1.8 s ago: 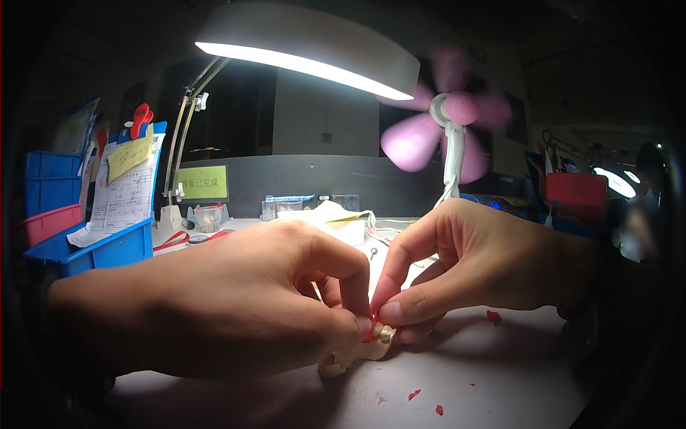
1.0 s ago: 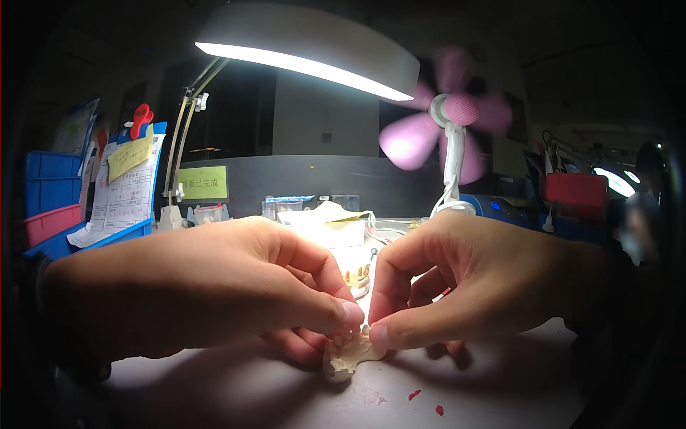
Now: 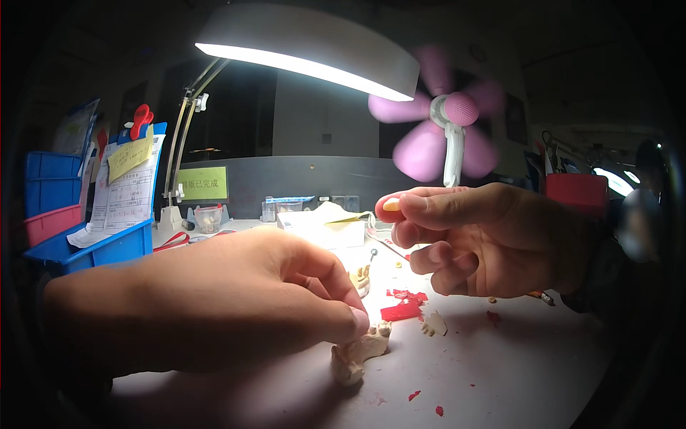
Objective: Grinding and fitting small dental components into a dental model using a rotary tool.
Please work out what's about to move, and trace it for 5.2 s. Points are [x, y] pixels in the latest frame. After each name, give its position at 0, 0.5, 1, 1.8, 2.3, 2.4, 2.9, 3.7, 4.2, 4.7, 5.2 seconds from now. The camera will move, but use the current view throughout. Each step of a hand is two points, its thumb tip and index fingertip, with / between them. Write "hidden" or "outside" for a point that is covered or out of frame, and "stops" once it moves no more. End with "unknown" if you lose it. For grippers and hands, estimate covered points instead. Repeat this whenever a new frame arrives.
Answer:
small tooth-colored dental crown: [391, 204] [383, 194] [376, 189] hidden hidden hidden hidden [358, 188] [359, 193] stops
handheld rotary grinding tool: hidden hidden hidden [449, 132] [441, 157] [441, 159] [441, 158] [439, 164] stops
left hand: [370, 314]/[347, 326] [389, 187]/[366, 191] [383, 191]/[369, 190] [374, 202]/[363, 205] [378, 211]/[365, 212] [380, 215]/[366, 217] [381, 229]/[367, 226] [385, 248]/[367, 245] [387, 260]/[369, 255] [389, 271]/[368, 265] [387, 282]/[364, 274]
right hand: [405, 203]/[378, 214] [393, 194]/[371, 213] [484, 185]/[488, 213] [467, 98]/[435, 139] [447, 119]/[413, 149] [445, 124]/[413, 150] [441, 127]/[411, 149] [439, 129]/[404, 154] stops

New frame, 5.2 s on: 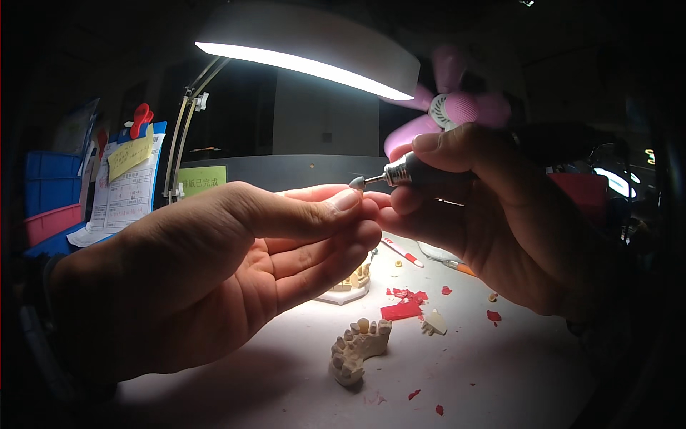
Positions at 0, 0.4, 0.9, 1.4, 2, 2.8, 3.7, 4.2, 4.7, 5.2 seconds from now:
partial plaster dental model: [355, 350] [355, 350] [355, 350] [355, 350] [355, 350] [355, 350] [354, 356] [354, 356] [351, 248] [353, 228]
small tooth-colored dental crown: [360, 194] [360, 195] [356, 193] [352, 191] [347, 186] [370, 240] [363, 323] [363, 323] [369, 223] [371, 203]
handheld rotary grinding tool: [439, 166] [439, 167] [443, 165] [482, 150] [587, 269] hidden hidden hidden hidden hidden
left hand: [387, 281]/[365, 273] [383, 287]/[362, 281] [383, 298]/[360, 289] [376, 300]/[350, 293] [375, 307]/[348, 300] [364, 313]/[336, 304] [371, 349]/[332, 339] [366, 350]/[335, 338] [373, 232]/[355, 214] [396, 221]/[373, 213]
right hand: [438, 132]/[406, 158] [440, 130]/[408, 160] [448, 126]/[410, 155] [472, 112]/[484, 159] [563, 271]/[569, 254] [380, 251]/[366, 251] [380, 337]/[371, 332] [379, 334]/[377, 332] [383, 255]/[375, 223] [403, 229]/[388, 200]

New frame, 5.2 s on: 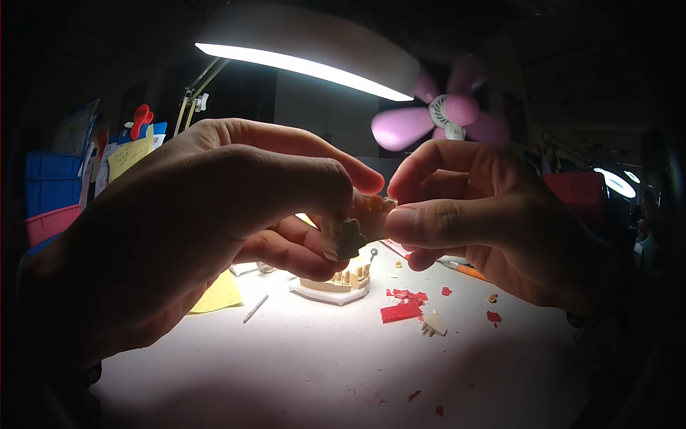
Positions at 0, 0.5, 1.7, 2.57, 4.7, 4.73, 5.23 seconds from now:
partial plaster dental model: [355, 227] [351, 219] [346, 224] [344, 334] [354, 339] stops
small tooth-colored dental crown: [373, 203] [370, 202] [375, 214] [364, 310] [370, 318] stops
left hand: [399, 220]/[375, 213] [419, 237]/[390, 234] [368, 265]/[351, 278] [362, 305]/[343, 323] [368, 317]/[345, 325] [368, 317]/[346, 324] [365, 320]/[350, 317]
right hand: [406, 228]/[390, 200] [407, 218]/[383, 198] [388, 215]/[366, 208] [374, 329]/[368, 315] [539, 59]/[524, 53] [533, 64]/[516, 60] [402, 327]/[406, 316]

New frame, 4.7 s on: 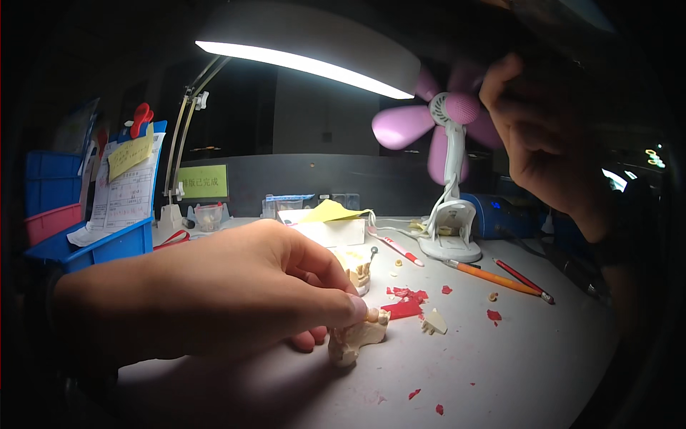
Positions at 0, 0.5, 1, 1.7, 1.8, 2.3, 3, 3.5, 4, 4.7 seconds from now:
partial plaster dental model: [356, 337] [356, 338] [356, 338] [355, 302] [354, 299] [343, 306] [363, 322] [362, 313] [363, 314] [354, 325]
small tooth-colored dental crown: [372, 314] [371, 314] [373, 316] [372, 283] [370, 282] [356, 290] hidden hidden hidden hidden
red articulating paper strip: [402, 310] [392, 312] [393, 294] [394, 270] [396, 266] [406, 253] [391, 256] [378, 272] [395, 269] [365, 288]
small plaster teeth fragment: [433, 322] [433, 322] [433, 322] [433, 322] [433, 322] [433, 322] [433, 322] [415, 314] stops
left hand: [371, 314]/[348, 322] [367, 317]/[352, 314] [364, 326]/[349, 313] [351, 294]/[344, 285] [347, 294]/[341, 282] [337, 304]/[329, 282] [338, 339]/[345, 314] [355, 328]/[342, 312] [355, 326]/[342, 312] [358, 329]/[342, 318]
right hand: [533, 60]/[517, 57] [404, 324]/[408, 313] [403, 308]/[407, 301] [408, 272]/[397, 259] [408, 275]/[402, 264] [412, 256]/[410, 255] [402, 260]/[414, 275] [389, 292]/[399, 298] [401, 287]/[412, 290] [374, 315]/[376, 318]

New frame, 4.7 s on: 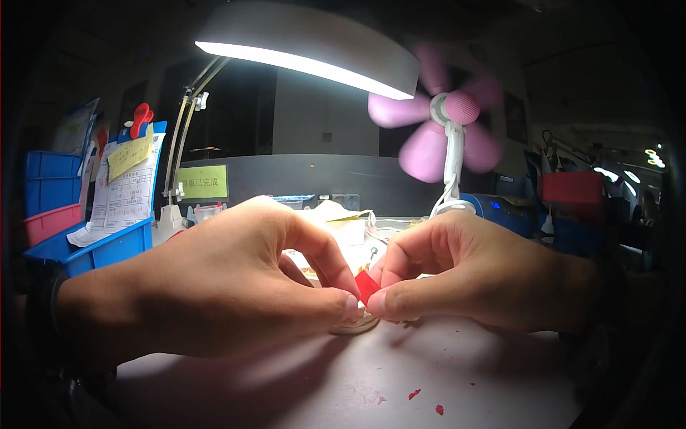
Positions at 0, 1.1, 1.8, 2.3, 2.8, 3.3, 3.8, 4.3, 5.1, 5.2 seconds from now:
handheld rotary grinding tool: hidden hidden hidden hidden hidden hidden hidden [589, 282] [442, 168] [440, 171]
red articulating paper strip: [367, 286] [360, 295] [361, 300] [362, 301] [363, 302] [356, 294] [372, 344] stops
left hand: [360, 328]/[344, 317] [359, 323]/[339, 311] [357, 329]/[334, 323] [353, 321]/[335, 315] [348, 326]/[328, 322] [353, 277]/[337, 270] [330, 196]/[333, 199] unknown
right hand: [376, 313]/[378, 317] [371, 324]/[371, 322] [373, 327]/[374, 327] [378, 323]/[380, 324] [379, 325]/[381, 324] [381, 314]/[382, 315] [398, 292]/[402, 300] [570, 273]/[582, 269] [435, 127]/[404, 161] [437, 134]/[406, 168]

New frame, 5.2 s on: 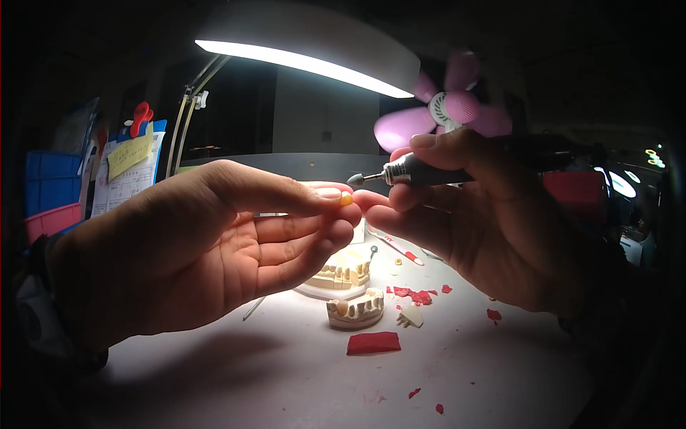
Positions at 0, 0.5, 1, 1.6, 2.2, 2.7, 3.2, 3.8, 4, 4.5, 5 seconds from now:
handheld rotary grinding tool: [442, 168] [439, 179] [439, 181] [439, 184] [438, 185] [439, 184] [443, 188] [579, 214] [596, 225] [587, 278] [582, 278]
right hand: [438, 131]/[408, 165] [432, 143]/[400, 171] [432, 147]/[400, 172] [430, 149]/[397, 174] [429, 149]/[397, 180] [433, 147]/[400, 176] [433, 142]/[411, 169] [562, 198]/[569, 205] [583, 237]/[578, 220] [568, 279]/[578, 258] [438, 257]/[426, 245]

